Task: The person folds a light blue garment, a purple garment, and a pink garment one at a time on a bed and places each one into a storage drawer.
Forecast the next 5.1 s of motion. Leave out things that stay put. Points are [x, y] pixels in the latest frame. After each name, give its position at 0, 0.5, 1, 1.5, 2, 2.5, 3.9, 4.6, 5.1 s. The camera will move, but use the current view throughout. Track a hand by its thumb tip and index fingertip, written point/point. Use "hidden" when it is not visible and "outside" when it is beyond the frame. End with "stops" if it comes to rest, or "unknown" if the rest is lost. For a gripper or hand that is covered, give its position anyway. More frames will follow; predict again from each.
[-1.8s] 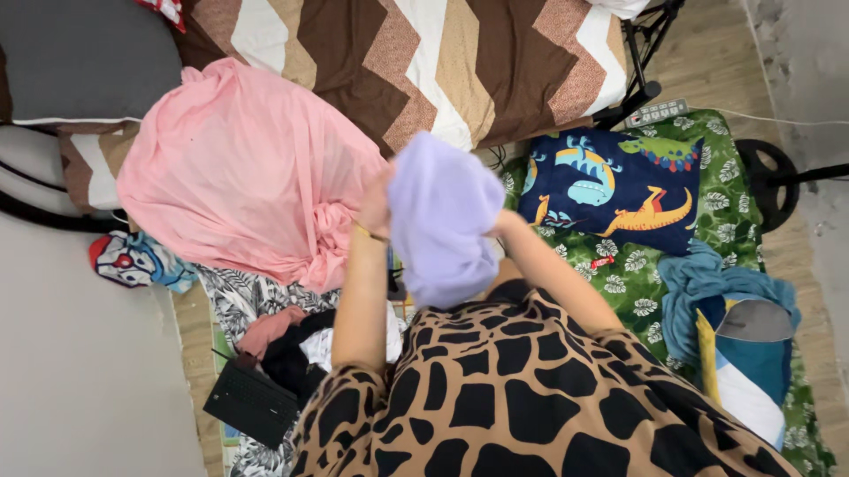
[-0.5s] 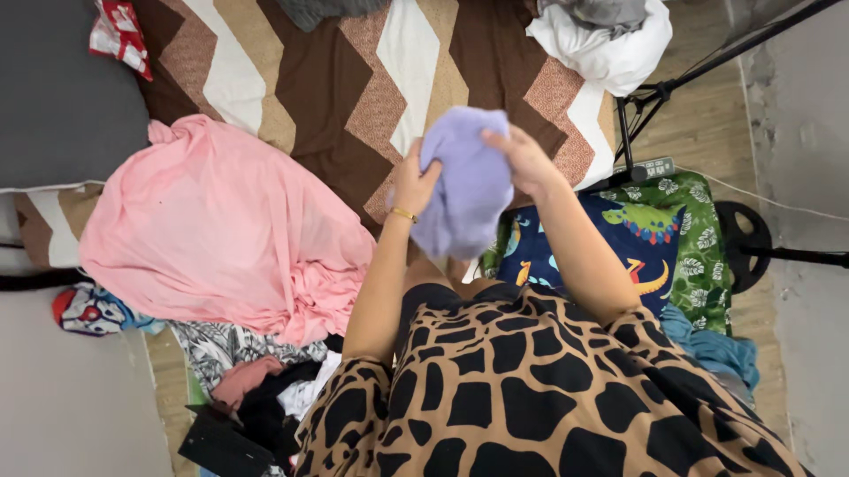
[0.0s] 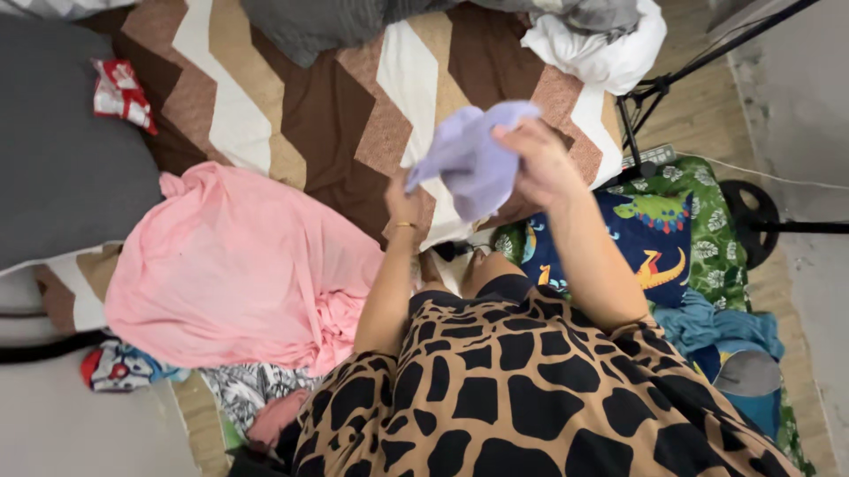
purple garment: [475, 159] [436, 124] [462, 65] [462, 179] [461, 170] [459, 167] [440, 75] [466, 155] [465, 143]
left hand: [417, 182]/[414, 169] [352, 90]/[348, 73] [365, 118]/[371, 100] [416, 231]/[412, 230] [406, 159]/[403, 159] [410, 143]/[402, 134] [429, 121]/[416, 105] [448, 203]/[442, 190] [444, 149]/[433, 147]
right hand: [499, 135]/[491, 127] [545, 79]/[547, 80] [560, 73]/[562, 76] [536, 198]/[537, 199] [521, 149]/[521, 158] [512, 151]/[519, 143] [458, 73]/[456, 57] [488, 191]/[486, 182] [478, 140]/[488, 126]

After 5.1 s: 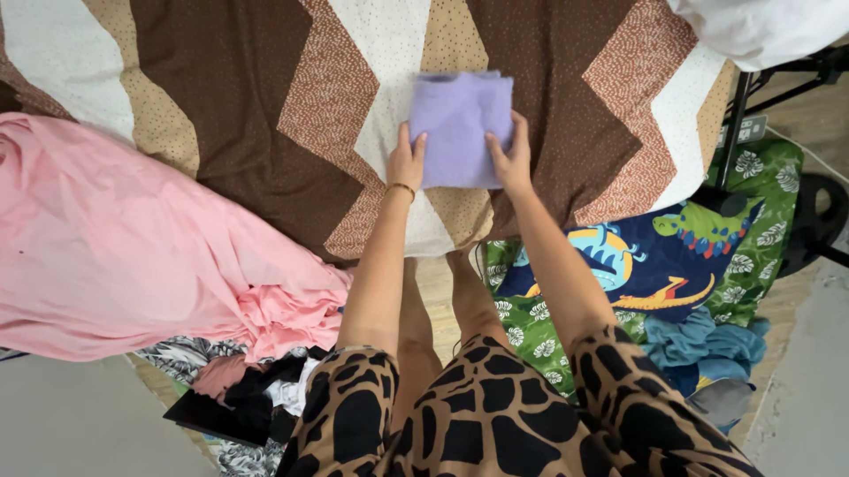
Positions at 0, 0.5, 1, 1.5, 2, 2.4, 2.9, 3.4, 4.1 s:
purple garment: [460, 130] [460, 143] [458, 145] [458, 156] [460, 145] [458, 123] [456, 160] [492, 298] outside
left hand: [425, 133]/[409, 120] [421, 179]/[420, 170] [423, 186]/[417, 180] [430, 221]/[397, 188] [426, 218]/[425, 188] [430, 109]/[409, 96] [424, 142]/[404, 134] [488, 256]/[480, 241] outside
right hand: [483, 136]/[506, 110] [486, 186]/[503, 153] [490, 171]/[491, 165] [481, 196]/[501, 170] [484, 217]/[478, 179] [501, 113]/[508, 100] [489, 144]/[506, 116] [531, 313]/[518, 289] outside

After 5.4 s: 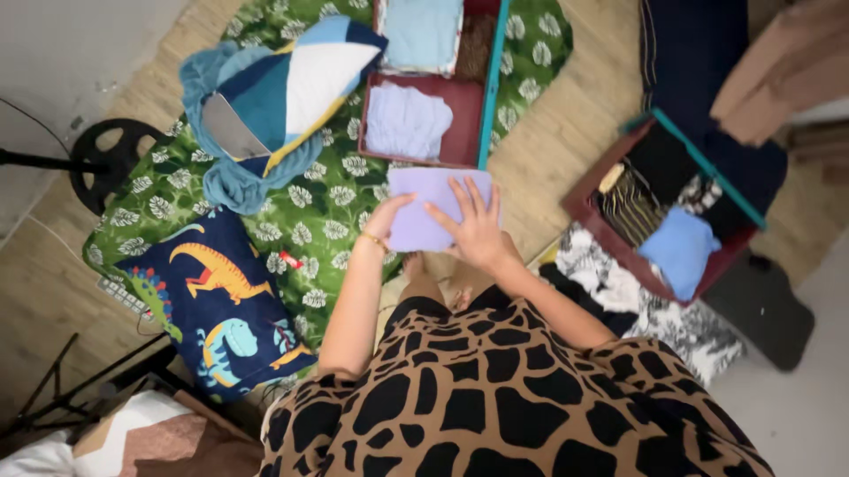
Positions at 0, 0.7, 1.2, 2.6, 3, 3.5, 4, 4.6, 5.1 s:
purple garment: [435, 208] [478, 67] [407, 88] [389, 49] hidden hidden hidden hidden hidden
left hand: [411, 196]/[419, 194] [463, 98]/[462, 98] [431, 126]/[395, 108] [436, 108]/[411, 108] [525, 152]/[497, 160] [574, 324]/[563, 349] [597, 387]/[598, 415] [600, 415]/[608, 434] [607, 447]/[617, 460]
right hand: [444, 247]/[427, 201] [487, 68]/[478, 40] [424, 89]/[407, 70] [451, 58]/[447, 63] [488, 131]/[493, 137] [550, 346]/[559, 350] [559, 393]/[568, 393] [527, 458]/[535, 458] outside

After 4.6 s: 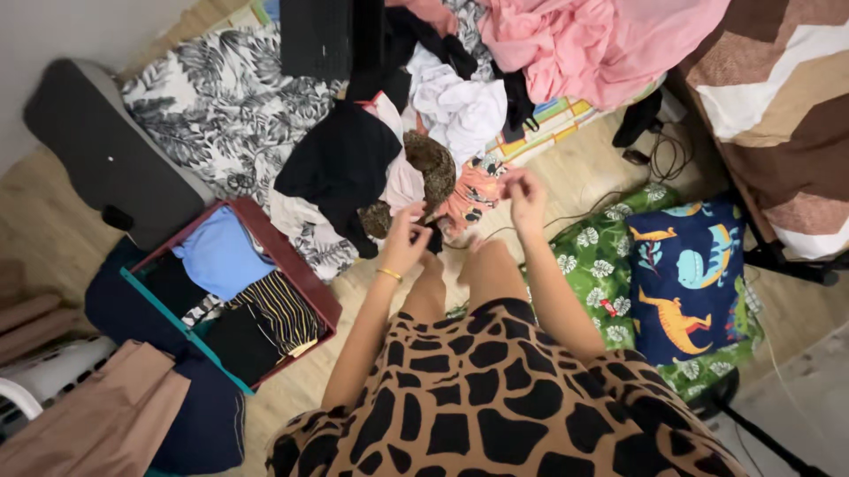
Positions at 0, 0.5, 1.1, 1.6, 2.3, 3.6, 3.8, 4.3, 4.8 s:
dusty pink garment: [427, 12] [427, 12] outside outside [540, 124] outside [798, 188] [796, 155] outside
left hand: [428, 231]/[422, 205] [407, 153]/[395, 129] [450, 100]/[440, 85] [451, 90]/[442, 72] [477, 177]/[476, 141] [725, 112]/[721, 105] [760, 161]/[777, 159] [784, 137]/[812, 95] outside
right hand: [513, 185]/[505, 184] [495, 90]/[490, 80] [446, 33]/[443, 29] [480, 13]/[476, 19] [626, 66]/[621, 21] outside [803, 210]/[838, 196] [800, 167]/[802, 139] outside

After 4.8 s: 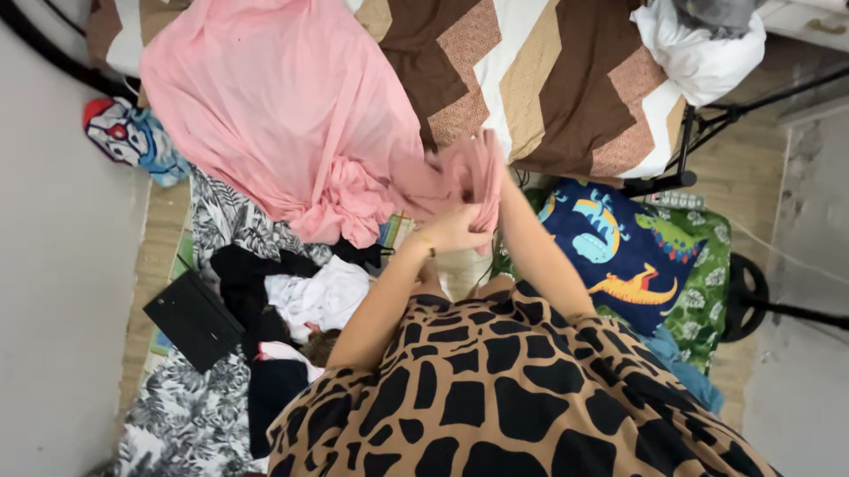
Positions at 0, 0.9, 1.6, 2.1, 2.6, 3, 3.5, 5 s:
dusty pink garment: [454, 179] [439, 174] [463, 152] [481, 139] [443, 137] [436, 140] [444, 159] [441, 153]
left hand: [489, 235]/[492, 217] [428, 147]/[444, 144] [431, 162]/[430, 140] [411, 157]/[419, 165] [425, 120]/[434, 113] [431, 129]/[446, 112] [436, 199]/[426, 172] [395, 112]/[428, 108]
right hand: [472, 137]/[472, 124] [471, 142]/[456, 141] [491, 112]/[478, 123] [541, 93]/[536, 82] [505, 131]/[500, 124] [447, 153]/[430, 149] [446, 115]/[439, 117] [434, 175]/[424, 152]

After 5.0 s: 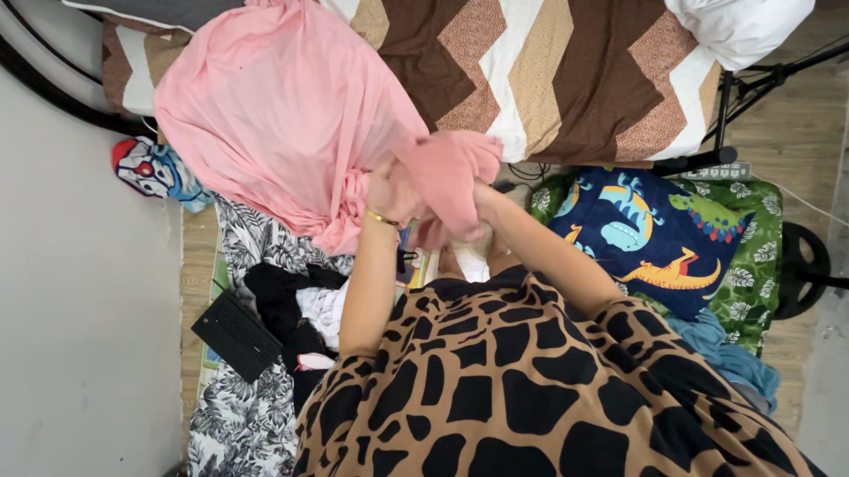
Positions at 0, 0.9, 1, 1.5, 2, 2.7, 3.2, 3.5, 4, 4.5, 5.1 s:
dusty pink garment: [447, 179] [475, 159] [484, 157] [509, 151] [460, 157] [442, 160] [435, 164] [437, 153] [445, 148] [422, 174] [431, 145]
left hand: [394, 150]/[427, 140] [389, 136]/[369, 122] [448, 158]/[428, 129] [511, 175]/[499, 142] [451, 124]/[467, 108] [431, 165]/[436, 122] [399, 144]/[404, 115] [373, 129]/[374, 121] [430, 137]/[435, 122] [396, 144]/[414, 125] [411, 136]/[373, 102]
right hand: [444, 197]/[431, 174] [571, 94]/[569, 91] [544, 98]/[543, 93] [511, 117]/[515, 114] [466, 165]/[464, 154] [455, 183]/[464, 165] [485, 160]/[482, 163] [523, 138]/[513, 143] [489, 148]/[501, 128] [449, 190]/[457, 164] [483, 152]/[506, 97]

